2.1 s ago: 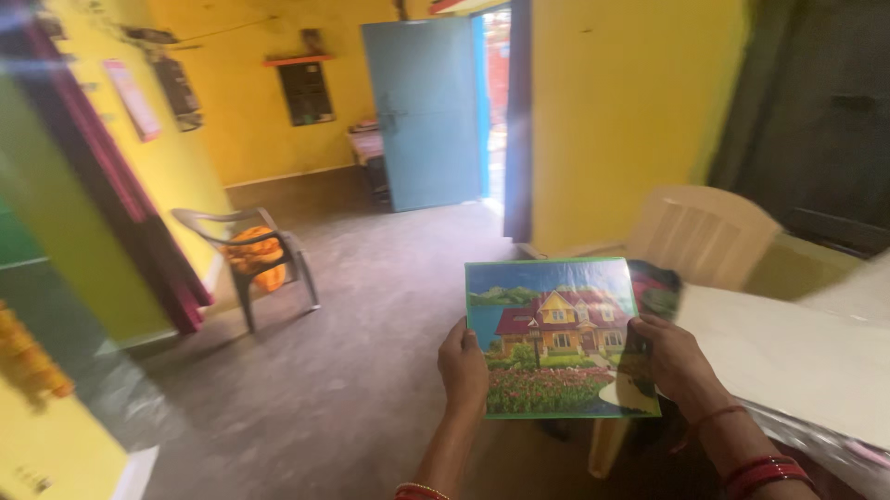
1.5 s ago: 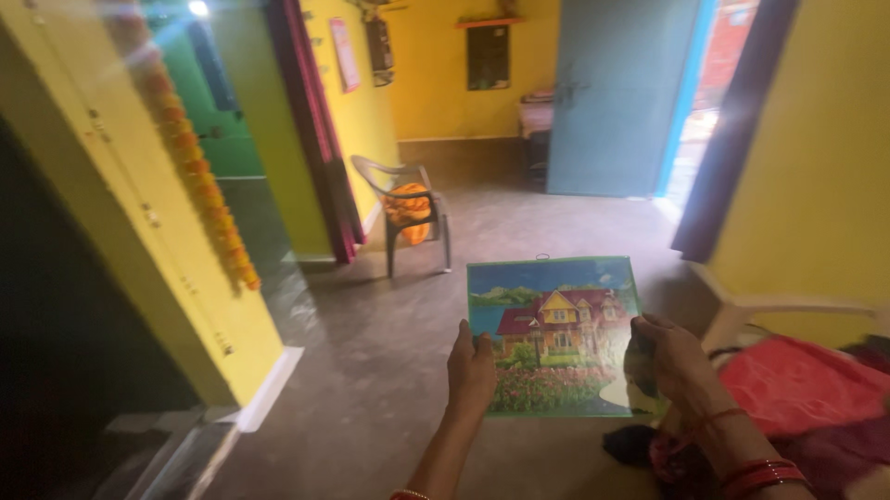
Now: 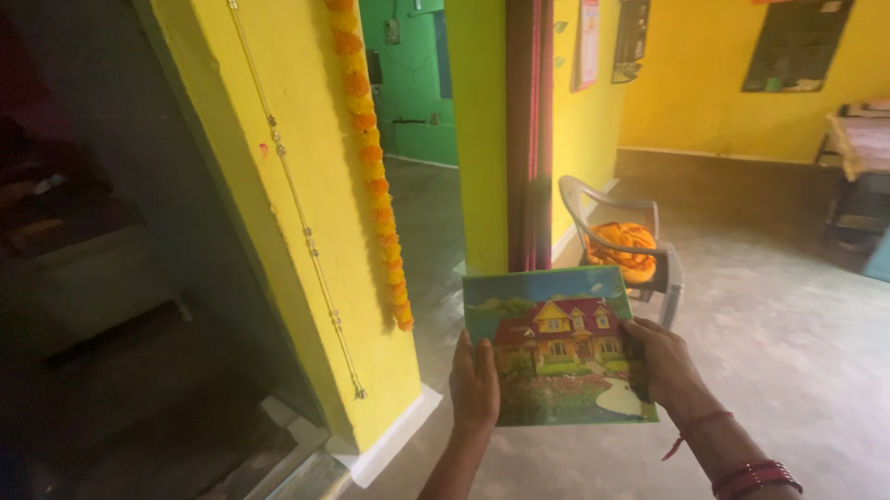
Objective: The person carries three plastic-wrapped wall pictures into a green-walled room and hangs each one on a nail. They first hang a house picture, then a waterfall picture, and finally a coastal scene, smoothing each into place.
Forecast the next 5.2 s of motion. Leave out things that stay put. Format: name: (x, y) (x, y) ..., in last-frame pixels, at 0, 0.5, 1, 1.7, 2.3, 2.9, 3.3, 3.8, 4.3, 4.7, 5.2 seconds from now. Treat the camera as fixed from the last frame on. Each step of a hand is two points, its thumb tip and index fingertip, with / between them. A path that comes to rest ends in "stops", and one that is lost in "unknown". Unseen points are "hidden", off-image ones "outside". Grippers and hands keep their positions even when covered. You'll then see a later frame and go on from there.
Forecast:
green-bordered house picture: (556, 347) (529, 278) (505, 235) (478, 197) (439, 174) (404, 161) (394, 155) (383, 149) (381, 137) (386, 132) (406, 124)
left hand: (483, 341)/(464, 329) (473, 268)/(459, 265) (459, 226)/(448, 227) (446, 192)/(435, 194) (410, 171)/(401, 172) (379, 160)/(370, 162) (371, 152)/(362, 153) (359, 147)/(352, 148) (358, 135)/(351, 135) (364, 129)/(359, 129) (384, 120)/(379, 121)
right hand: (627, 319)/(613, 317) (585, 261)/(576, 260) (551, 224)/(546, 222) (513, 184)/(507, 184) (468, 163)/(463, 166) (429, 150)/(423, 153) (416, 146)/(410, 148) (406, 140)/(400, 142) (404, 130)/(400, 131) (408, 126)/(405, 127) (428, 119)/(427, 121)

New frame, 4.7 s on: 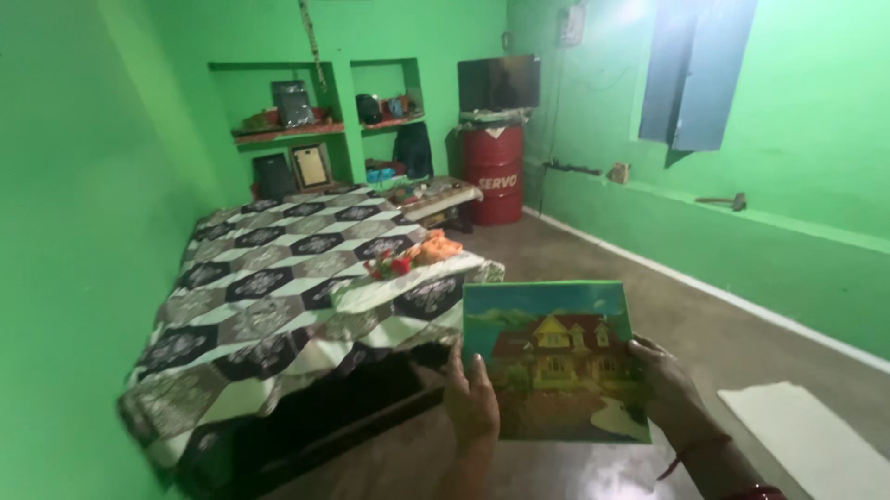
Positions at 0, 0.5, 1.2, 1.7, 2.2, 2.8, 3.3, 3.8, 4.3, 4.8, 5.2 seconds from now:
green-bordered house picture: (552, 361) (618, 304) (721, 269) (825, 264) outside outside outside outside outside outside outside
left hand: (475, 356)/(459, 338) (547, 287)/(532, 278) (637, 238)/(636, 227) (731, 227)/(736, 221) (862, 228)/(880, 224) outside outside outside outside outside outside
right hand: (636, 344)/(618, 335) (700, 300)/(687, 296) (831, 285)/(826, 278) outside outside outside outside outside outside outside outside

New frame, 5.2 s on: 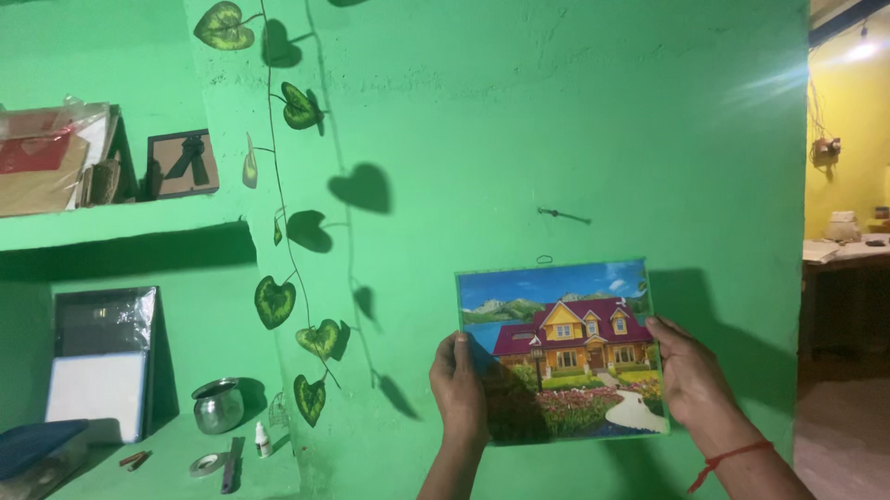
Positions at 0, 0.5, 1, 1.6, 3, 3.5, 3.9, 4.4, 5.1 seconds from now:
green-bordered house picture: (559, 353) (573, 310) (572, 291) (570, 288) (563, 291) (572, 301) (559, 289) (566, 294) (555, 286)
left hand: (459, 339)/(472, 337) (477, 299)/(484, 298) (484, 282)/(493, 282) (478, 275)/(486, 275) (473, 278)/(482, 279) (478, 283)/(486, 282) (464, 275)/(471, 273) stops
right hand: (653, 321)/(642, 319) (648, 282)/(656, 263) (603, 236)/(610, 213) (565, 210)/(561, 209) (560, 211)/(557, 212) (564, 217)/(561, 218) (550, 207)/(550, 210) (552, 206)/(545, 205) (550, 221)/(549, 207)

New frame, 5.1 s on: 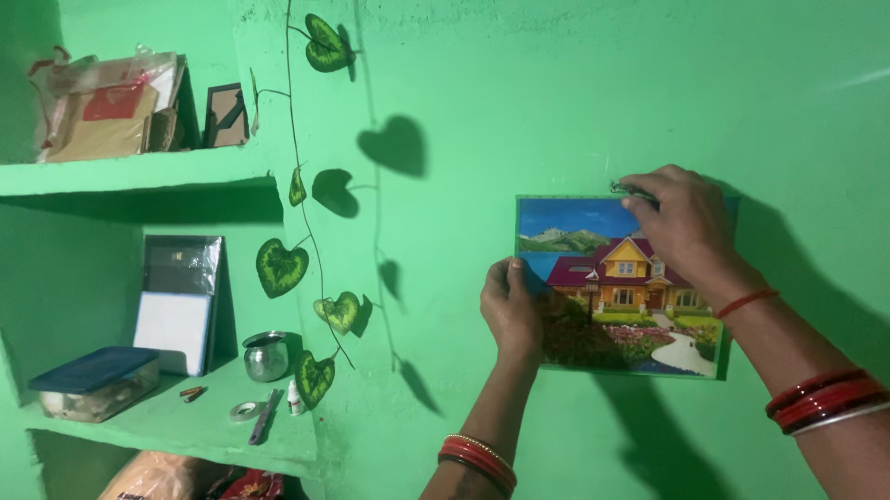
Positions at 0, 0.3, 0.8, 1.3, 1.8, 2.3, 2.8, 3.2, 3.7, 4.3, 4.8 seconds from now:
left hand: (515, 260)/(525, 259) (512, 261)/(507, 253) (512, 256)/(513, 242) (514, 267)/(514, 253) (511, 269)/(507, 252) (511, 272)/(491, 246) (522, 243)/(507, 199) (522, 245)/(500, 204) (575, 279)/(544, 227) (568, 325)/(539, 269) (572, 345)/(549, 285)
right hand: (626, 202)/(627, 184) (636, 206)/(636, 176) (627, 201)/(621, 188) (631, 202)/(626, 186) (647, 205)/(638, 184) (680, 242)/(684, 202) (631, 221)/(629, 190) (625, 222)/(632, 186) (644, 270)/(663, 221) (689, 344)/(705, 284) (681, 355)/(694, 296)

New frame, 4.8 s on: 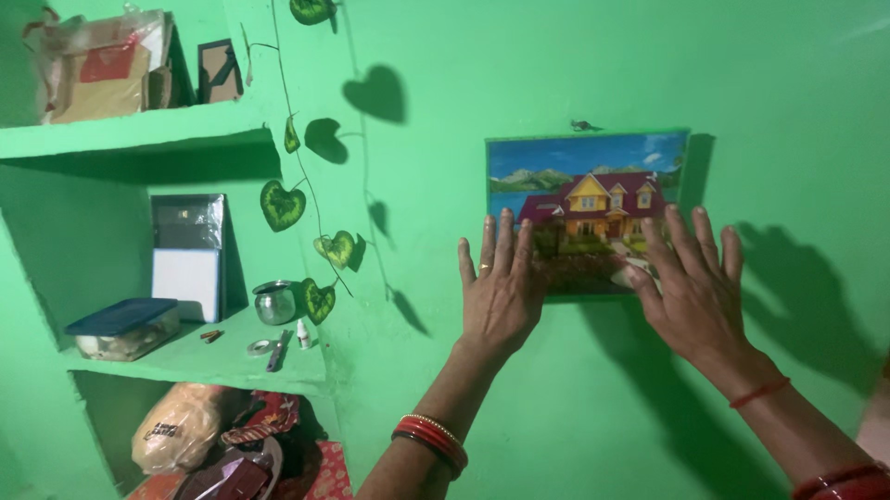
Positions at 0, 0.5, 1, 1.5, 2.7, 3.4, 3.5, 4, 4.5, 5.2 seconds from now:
left hand: (541, 269)/(522, 218) (548, 297)/(515, 238) (603, 277)/(563, 205) (710, 341)/(678, 248) outside outside outside outside outside outside
right hand: (633, 274)/(648, 224) (639, 300)/(659, 247) (681, 311)/(704, 248) (823, 360)/(846, 283) outside outside outside outside outside outside

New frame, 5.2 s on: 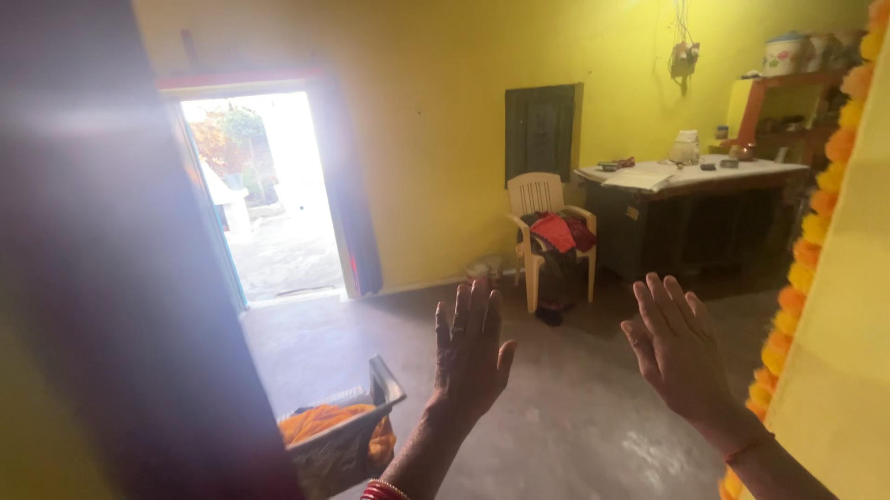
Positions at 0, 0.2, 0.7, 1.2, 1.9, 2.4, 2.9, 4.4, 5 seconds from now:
left hand: (512, 345)/(490, 292) (520, 314)/(503, 268) (536, 273)/(524, 235) (526, 239)/(517, 207) (546, 217)/(539, 191) (579, 205)/(574, 184) (600, 184)/(597, 164) (654, 160)/(649, 146) (666, 161)/(663, 147)
right hand: (626, 328)/(640, 284) (622, 297)/(634, 258) (615, 260)/(625, 228) (596, 235)/(607, 211) (607, 212)/(617, 191) (634, 204)/(642, 185) (642, 185)/(650, 168) (682, 159)/(688, 146) (692, 157)/(696, 145)

